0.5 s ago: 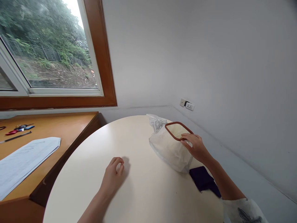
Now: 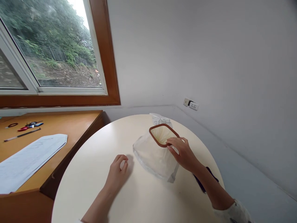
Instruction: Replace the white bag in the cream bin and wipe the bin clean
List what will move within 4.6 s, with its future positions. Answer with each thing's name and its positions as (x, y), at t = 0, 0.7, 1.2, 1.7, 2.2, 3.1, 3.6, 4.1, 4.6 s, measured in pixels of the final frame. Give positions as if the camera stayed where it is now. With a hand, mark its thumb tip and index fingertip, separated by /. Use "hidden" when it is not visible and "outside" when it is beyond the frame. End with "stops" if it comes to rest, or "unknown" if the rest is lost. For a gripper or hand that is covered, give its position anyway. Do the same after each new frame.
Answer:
small cream bin: (162, 151) (146, 150) (139, 149) (139, 151) (138, 150) (140, 150) stops
white plastic bin liner: (158, 154) (143, 154) (136, 153) (137, 155) (137, 155) (139, 155) stops
brown square bin rim: (164, 135) (147, 134) (141, 134) (139, 136) (136, 133) (154, 121) (187, 142) (188, 145) (189, 146)
left hand: (126, 162)/(129, 162) (133, 161)/(131, 154) (135, 157)/(126, 144) unknown
right hand: (170, 146)/(167, 144) (150, 145)/(147, 143) (142, 143)/(139, 142) (138, 148)/(137, 148) (137, 142)/(135, 142) (153, 134)/(152, 134) (186, 148)/(185, 149) (186, 151)/(185, 149) (157, 146)/(159, 147)

